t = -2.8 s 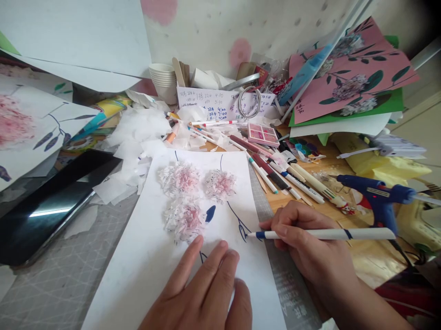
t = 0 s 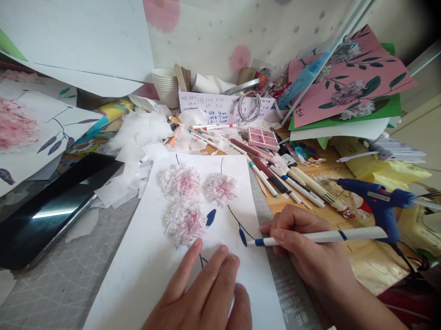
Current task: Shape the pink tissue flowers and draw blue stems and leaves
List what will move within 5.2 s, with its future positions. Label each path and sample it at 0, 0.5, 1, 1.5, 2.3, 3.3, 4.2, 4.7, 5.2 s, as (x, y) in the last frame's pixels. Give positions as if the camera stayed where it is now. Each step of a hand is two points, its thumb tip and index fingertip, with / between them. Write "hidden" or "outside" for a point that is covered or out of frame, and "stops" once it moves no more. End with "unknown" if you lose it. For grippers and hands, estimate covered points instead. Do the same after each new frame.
white marker with blue tip: (317, 237) (314, 235) (314, 234) (340, 259) (343, 264) (344, 260) (342, 258) (344, 262) (339, 255)
right hand: (269, 228)/(279, 244) (266, 223)/(274, 237) (266, 222)/(273, 236) (284, 239)/(292, 254) (287, 247)/(298, 266) (289, 245)/(298, 263) (287, 244)/(296, 261) (291, 251)/(301, 268) (286, 241)/(295, 257)

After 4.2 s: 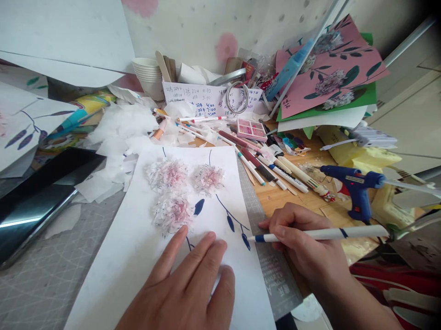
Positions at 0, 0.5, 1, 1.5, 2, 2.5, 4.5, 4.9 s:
white marker with blue tip: (318, 235) (319, 238) (316, 233) (315, 234) (320, 239) (320, 237) (290, 279) (314, 250)
white paper with pink tissue flowers and blue leaves: (181, 238) (181, 238) (182, 238) (181, 239) (181, 238) (181, 238) (172, 269) (135, 241)
left hand: (214, 292)/(224, 278) (215, 295)/(225, 278) (212, 293)/(225, 277) (217, 287)/(225, 277) (217, 291)/(224, 276) (220, 296)/(224, 277) outside/(51, 316) outside/(17, 230)
right hand: (271, 227)/(278, 241) (274, 233)/(283, 247) (271, 224)/(278, 238) (269, 224)/(276, 239) (276, 233)/(285, 250) (276, 234)/(285, 249) (260, 254)/(245, 231) (264, 234)/(246, 230)

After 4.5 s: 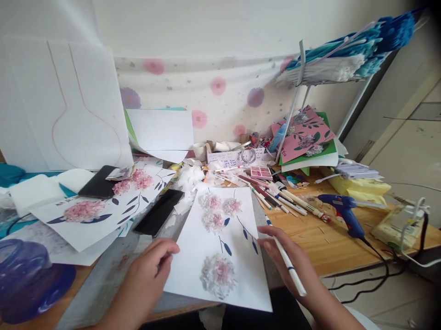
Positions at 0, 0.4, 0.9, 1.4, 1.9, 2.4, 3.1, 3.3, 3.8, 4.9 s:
white marker with blue tip: (286, 258) (287, 230) (251, 213) (255, 214) (253, 215) (255, 214) (254, 211) stops
white paper with pink tissue flowers and blue leaves: (220, 242) (198, 236) (198, 239) (196, 233) stops
left hand: (167, 253)/(176, 254) (150, 219)/(161, 221) (209, 240)/(214, 243) (205, 235)/(216, 241) (200, 240)/(217, 241) (201, 240)/(215, 242) (203, 241)/(216, 241) (206, 240)/(216, 240) (210, 240)/(217, 239) (210, 240)/(217, 240)
right hand: (265, 240)/(258, 232) (261, 221)/(255, 225) (231, 218)/(237, 219) (233, 219)/(238, 223) stops

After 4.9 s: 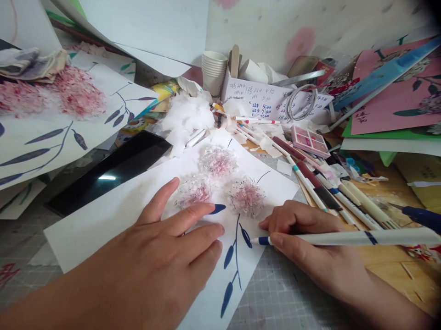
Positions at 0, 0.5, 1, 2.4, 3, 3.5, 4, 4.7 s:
white marker with blue tip: (345, 238) (343, 236) (344, 236) (365, 234) (341, 256) stops
left hand: (209, 260)/(221, 254) (209, 266)/(221, 256) (210, 261)/(222, 253) (206, 260)/(220, 255) (208, 266)/(220, 256) (209, 269)/(219, 256) (211, 274)/(219, 256) (212, 274)/(218, 259)
right hand: (271, 230)/(285, 249) (269, 225)/(282, 242) (267, 225)/(279, 239) (301, 212)/(305, 234) (262, 234)/(276, 250) (268, 242)/(286, 262) stops

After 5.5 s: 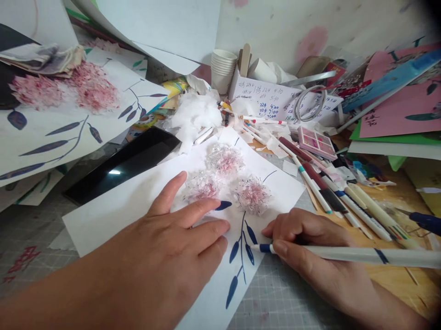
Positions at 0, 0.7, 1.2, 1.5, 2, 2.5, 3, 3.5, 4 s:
white marker with blue tip: (346, 254) (353, 256) (352, 258) (354, 261) (350, 250) (356, 262) (354, 262) (352, 263) outside
left hand: (215, 263)/(224, 252) (216, 266)/(223, 251) (216, 261)/(223, 250) (215, 263)/(224, 253) (216, 260)/(224, 251) (217, 270)/(225, 252) (217, 275)/(226, 253) (215, 274)/(220, 258) (199, 259)/(209, 265)
right hand: (273, 238)/(291, 258) (279, 245)/(294, 267) (269, 239)/(288, 256) (277, 249)/(296, 270) (274, 236)/(291, 254) (278, 248)/(297, 272) (277, 248)/(295, 271) (273, 250)/(293, 271) (358, 227)/(360, 229)

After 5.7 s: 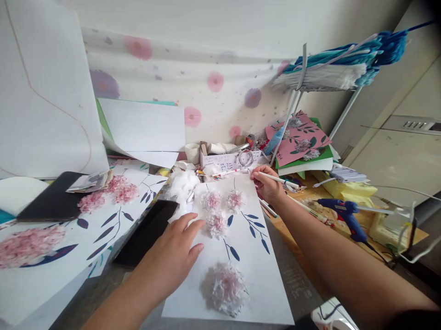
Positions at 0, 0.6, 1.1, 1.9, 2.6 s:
white marker with blue tip: (274, 178) (265, 196) (250, 167) (285, 171) (279, 191)
white paper with pink tissue flowers and blue leaves: (225, 247) (231, 248) (231, 247) (242, 252) (230, 268)
left hand: (197, 244)/(203, 227) (206, 269)/(216, 267) (201, 256)/(211, 251) (202, 233)/(199, 203) (178, 237)/(174, 241)
right hand: (248, 172)/(248, 168) (251, 192)/(250, 186) (237, 166)/(235, 160) (254, 158)/(254, 156) (255, 188)/(247, 195)

